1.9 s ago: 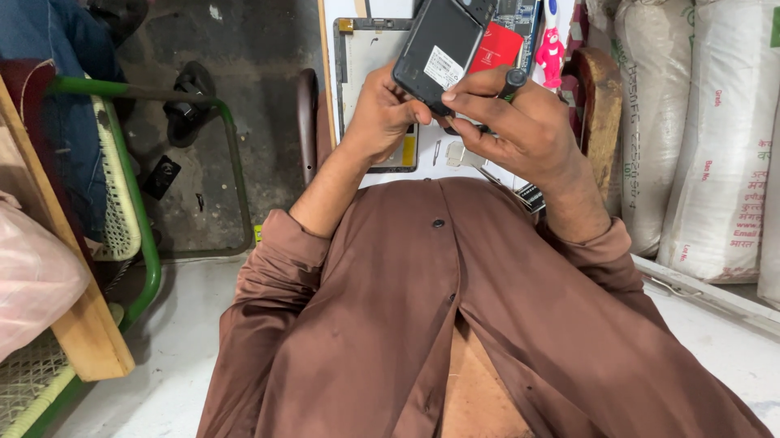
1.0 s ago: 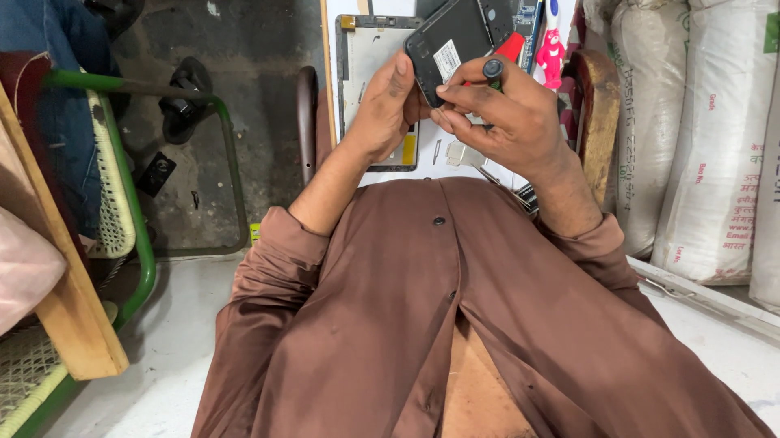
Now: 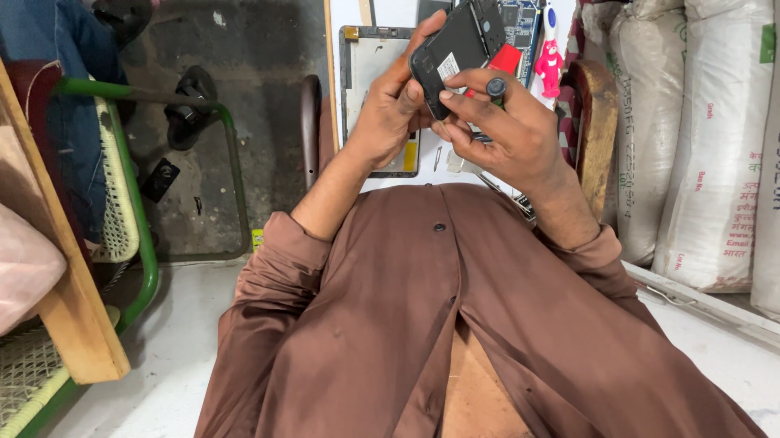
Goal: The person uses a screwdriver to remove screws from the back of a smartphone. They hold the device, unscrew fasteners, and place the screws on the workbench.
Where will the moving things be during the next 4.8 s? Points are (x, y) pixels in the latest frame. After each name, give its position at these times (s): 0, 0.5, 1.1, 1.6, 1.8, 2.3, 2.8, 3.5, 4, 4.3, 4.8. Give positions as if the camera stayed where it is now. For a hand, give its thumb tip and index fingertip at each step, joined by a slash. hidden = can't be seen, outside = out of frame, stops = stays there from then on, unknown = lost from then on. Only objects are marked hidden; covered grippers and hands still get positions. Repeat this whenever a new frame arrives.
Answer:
black smartphone with white label: (458, 55) (460, 47) (436, 71) (436, 73) (443, 70) (449, 63) (447, 66) (434, 63) (447, 53) (448, 54) (452, 64)
green and black screwdriver: (495, 102) (492, 103) (489, 106) (488, 108) (494, 106) (497, 95) (491, 100) (481, 106) (464, 117) (496, 102) (543, 81)
left hand: (412, 91)/(435, 25) (415, 79)/(444, 18) (413, 94)/(423, 32) (399, 99)/(417, 41) (412, 99)/(429, 44) (416, 88)/(438, 33) (415, 92)/(434, 31) (409, 94)/(421, 32) (429, 89)/(435, 77) (400, 88)/(424, 29) (391, 80)/(417, 29)
right hand: (442, 123)/(448, 98) (447, 116)/(443, 85) (436, 135)/(431, 112) (448, 130)/(442, 108) (457, 133)/(451, 110) (464, 126)/(453, 99) (460, 127)/(451, 101) (445, 133)/(436, 110) (429, 127)/(417, 104) (451, 113)/(448, 91) (499, 87)/(497, 70)

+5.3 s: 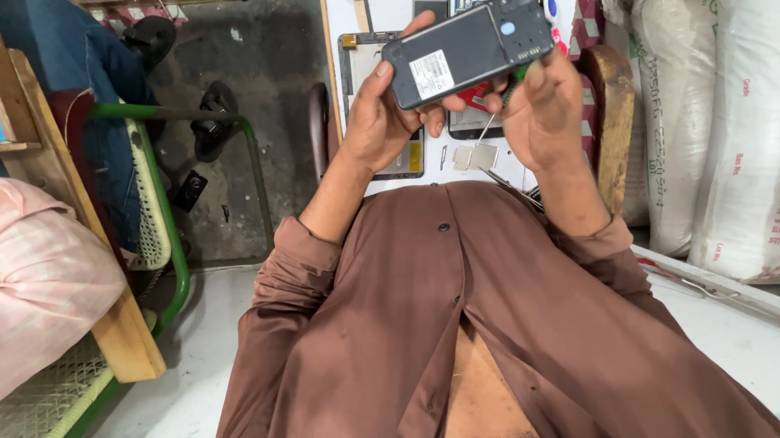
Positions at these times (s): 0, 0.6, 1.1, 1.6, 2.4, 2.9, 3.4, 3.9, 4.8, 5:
black smartphone with white label: (467, 51) (509, 69) (495, 74) (501, 77) (496, 69) (478, 67) (471, 81) (463, 85) (466, 94) (470, 95)
green and black screwdriver: (507, 92) (531, 122) (509, 130) (513, 129) (501, 122) (479, 120) (463, 143) (466, 146) (483, 148) (487, 148)
left hand: (382, 61)/(425, 19) (423, 109)/(427, 39) (438, 131)/(429, 53) (447, 131)/(435, 51) (421, 123)/(441, 97) (406, 129)/(417, 104) (417, 140)/(424, 120) (425, 139)/(425, 119) (429, 150)/(424, 134) (431, 150)/(424, 140)
right hand: (537, 73)/(512, 42) (531, 106)/(508, 33) (501, 114)/(492, 34) (505, 101)/(491, 36) (501, 100)/(471, 41) (477, 96)/(466, 31) (456, 112)/(450, 56) (457, 118)/(452, 56) (476, 111)/(467, 70) (480, 112)/(470, 73)

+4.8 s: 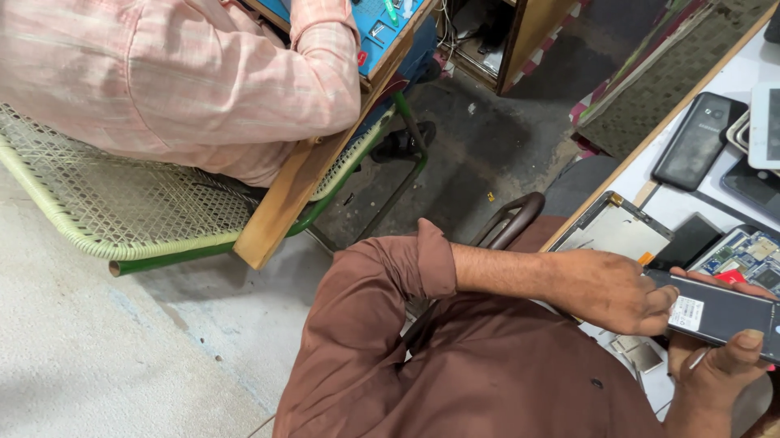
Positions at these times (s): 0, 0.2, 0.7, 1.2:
black smartphone with white label: (726, 316) (729, 319) (740, 327) (740, 331)
left hand: (640, 315)/(652, 304) (643, 317)/(648, 307) (631, 316)/(654, 306) (643, 316)/(672, 313)

